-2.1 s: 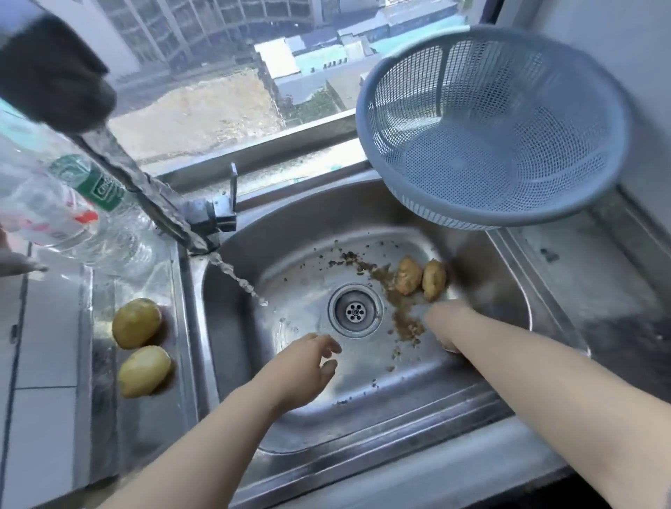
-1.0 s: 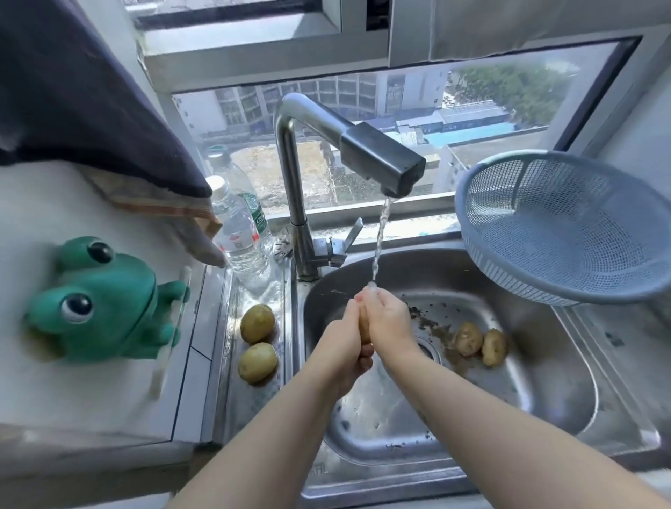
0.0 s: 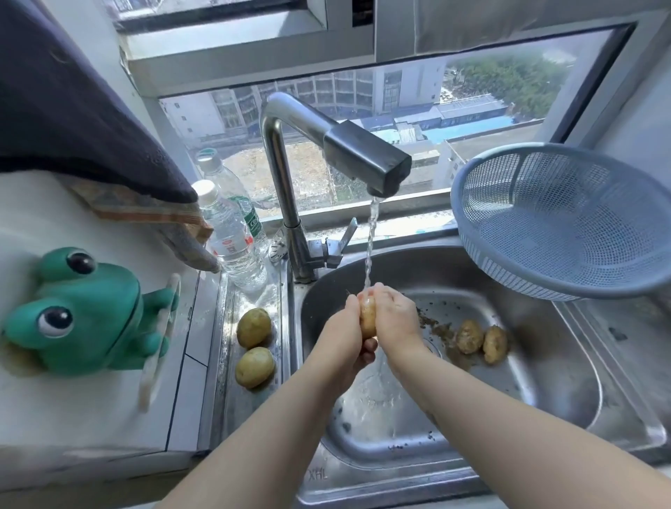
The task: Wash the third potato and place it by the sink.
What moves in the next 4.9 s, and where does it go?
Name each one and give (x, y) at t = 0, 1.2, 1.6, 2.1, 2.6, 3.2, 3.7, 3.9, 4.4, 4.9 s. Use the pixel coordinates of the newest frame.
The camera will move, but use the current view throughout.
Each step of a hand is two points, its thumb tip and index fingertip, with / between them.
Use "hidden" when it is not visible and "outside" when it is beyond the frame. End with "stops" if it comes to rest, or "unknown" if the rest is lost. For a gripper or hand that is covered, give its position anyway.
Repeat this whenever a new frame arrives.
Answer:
yellow-brown potato: (367, 314) (355, 324) (365, 311) (362, 308) (362, 312) (367, 306) (357, 303) (356, 300) (362, 296) (373, 300)
left hand: (358, 293)/(384, 312) (352, 301)/(362, 317) (344, 282)/(375, 305) (353, 278)/(373, 309) (344, 292)/(377, 319) (381, 289)/(382, 325) (336, 285)/(363, 313) (340, 286)/(365, 312) (335, 277)/(365, 307) (355, 267)/(386, 293)
right hand: (379, 285)/(358, 297) (356, 298)/(345, 291) (365, 275)/(350, 292) (360, 282)/(343, 283) (372, 275)/(353, 293) (371, 272)/(357, 287) (340, 310)/(345, 272) (343, 305)/(339, 279) (347, 299)/(343, 278) (370, 264)/(359, 269)

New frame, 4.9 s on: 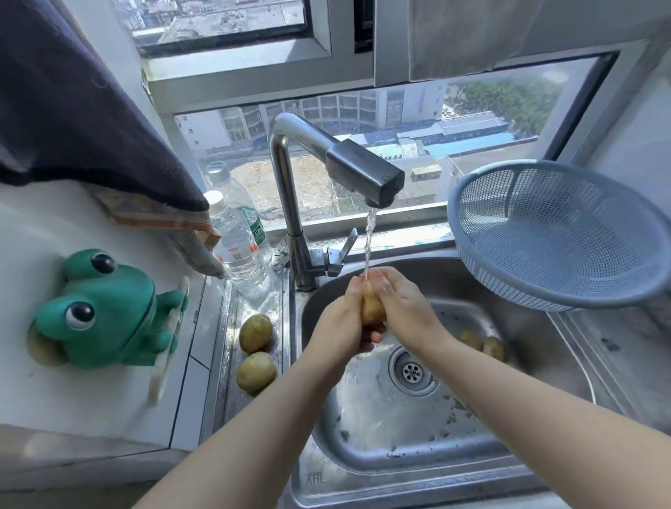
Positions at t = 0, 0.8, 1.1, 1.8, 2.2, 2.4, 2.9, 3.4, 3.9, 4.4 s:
yellow-brown potato: (371, 306) (371, 304) (378, 307) (372, 310) (378, 312) (381, 305) (393, 311) (375, 311) (364, 297) (361, 312)
left hand: (355, 274)/(384, 299) (384, 298)/(397, 314) (386, 322)/(379, 295) (349, 290)/(369, 286) (380, 296)/(369, 285) (368, 287)/(381, 293) (371, 299)/(383, 297) (369, 309)/(376, 312) (366, 281)/(386, 285) (347, 283)/(372, 313)
right hand: (369, 271)/(358, 277) (379, 271)/(360, 286) (394, 274)/(373, 285) (364, 320)/(361, 287) (385, 289)/(371, 298) (372, 289)/(369, 289) (394, 299)/(389, 291) (359, 301)/(361, 304) (344, 285)/(344, 291) (360, 290)/(337, 287)

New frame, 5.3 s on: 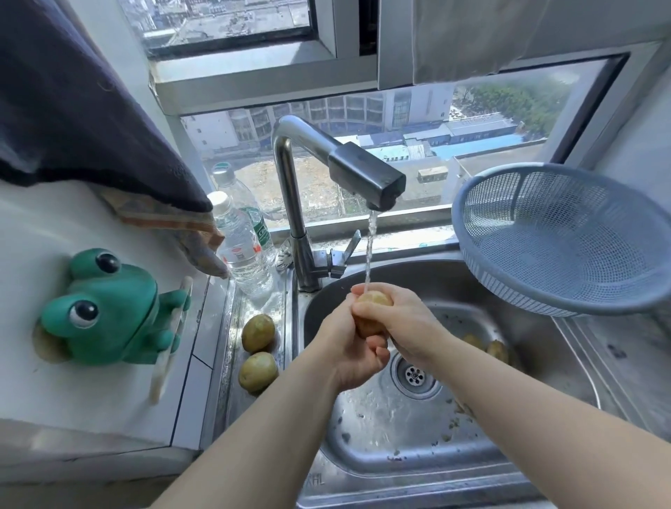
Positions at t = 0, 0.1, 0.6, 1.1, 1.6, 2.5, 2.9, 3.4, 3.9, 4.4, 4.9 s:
yellow-brown potato: (372, 312) (372, 313) (361, 319) (370, 318) (376, 304) (372, 329) (361, 319) (370, 313) (377, 303) (377, 307) (381, 309)
left hand: (360, 288)/(386, 308) (361, 287)/(393, 301) (363, 280)/(378, 305) (373, 295)/(398, 303) (391, 319)/(372, 288) (350, 300)/(402, 312) (344, 298)/(371, 313) (343, 292)/(371, 307) (351, 283)/(381, 319) (356, 288)/(376, 302) (397, 324)/(378, 295)
right hand: (351, 304)/(347, 292) (357, 286)/(354, 287) (353, 292)/(340, 288) (360, 283)/(357, 290) (382, 271)/(365, 286) (358, 297)/(354, 306) (364, 280)/(349, 298) (362, 284)/(342, 297) (355, 299)/(361, 283) (387, 280)/(379, 264) (376, 269)/(366, 283)

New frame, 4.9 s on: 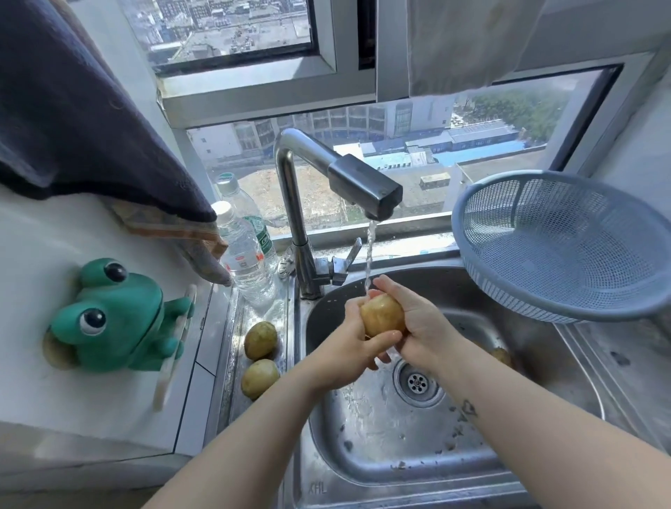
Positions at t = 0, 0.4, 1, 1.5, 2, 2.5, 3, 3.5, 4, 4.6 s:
yellow-brown potato: (383, 316) (369, 315) (380, 309) (373, 304) (374, 302) (341, 307) (351, 325) (390, 307) (383, 313) (350, 305)
left hand: (399, 331)/(379, 301) (347, 292)/(379, 312) (365, 287)/(390, 314) (362, 279)/(387, 301) (380, 285)/(373, 281) (327, 285)/(353, 295) (336, 303)/(356, 316) (378, 270)/(397, 302) (403, 303)/(404, 309) (356, 292)/(359, 279)
right hand: (377, 276)/(368, 290) (368, 295)/(353, 286) (385, 275)/(368, 288) (359, 285)/(352, 280) (399, 277)/(356, 295) (358, 273)/(324, 299) (363, 289)/(341, 319) (383, 278)/(375, 287) (382, 287)/(361, 297) (369, 279)/(344, 289)

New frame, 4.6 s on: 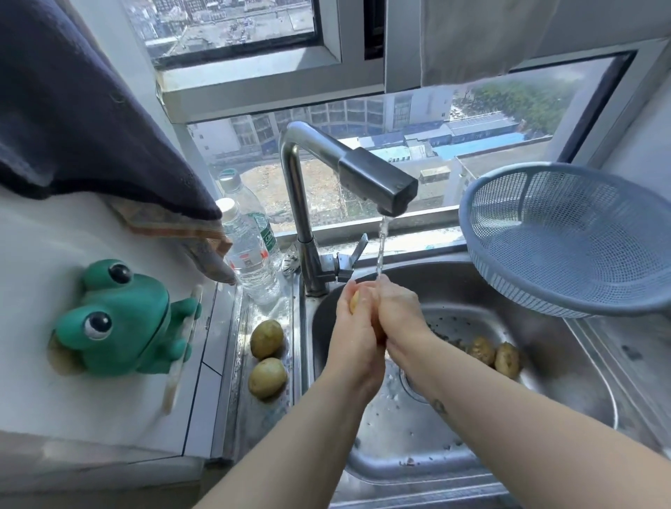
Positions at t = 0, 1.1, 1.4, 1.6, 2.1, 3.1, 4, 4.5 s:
yellow-brown potato: (358, 302) (367, 307) (355, 309) (368, 307) (378, 312) (414, 295) (385, 310) (408, 312)
left hand: (364, 289)/(367, 276) (371, 280)/(381, 291) (356, 283)/(373, 296) (353, 282)/(374, 293) (365, 291)/(389, 296) (392, 277)/(400, 282) (360, 280)/(384, 288) (382, 300)/(385, 286)
right hand: (376, 275)/(351, 286) (371, 292)/(362, 269) (344, 316)/(349, 297) (342, 318)/(361, 284) (366, 322)/(377, 271) (416, 271)/(409, 268) (380, 285)/(378, 277) (399, 287)/(414, 273)

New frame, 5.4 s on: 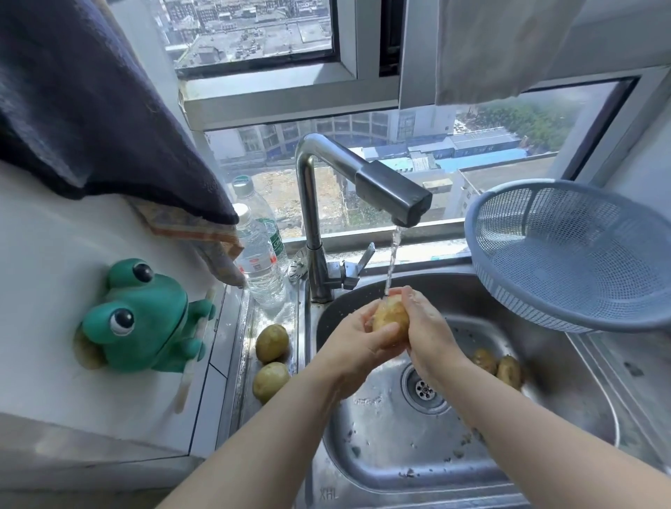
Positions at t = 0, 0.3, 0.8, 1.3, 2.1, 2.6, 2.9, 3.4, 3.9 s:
yellow-brown potato: (390, 318) (384, 313) (400, 314) (391, 312) (373, 320) (388, 309) (381, 304) (385, 312) (394, 310)
left hand: (409, 329)/(412, 307) (403, 308)/(395, 298) (411, 317)/(417, 304) (386, 301)/(395, 314) (367, 318)/(376, 325) (363, 294)/(379, 305) (407, 294)/(390, 284) (367, 291)/(386, 297) (417, 317)/(403, 291)
right hand: (400, 286)/(382, 292) (402, 294)/(382, 291) (413, 287)/(392, 293) (369, 305)/(382, 293) (354, 316)/(351, 299) (399, 282)/(378, 291) (405, 289)/(378, 300) (373, 316)/(364, 312) (388, 336)/(388, 281)

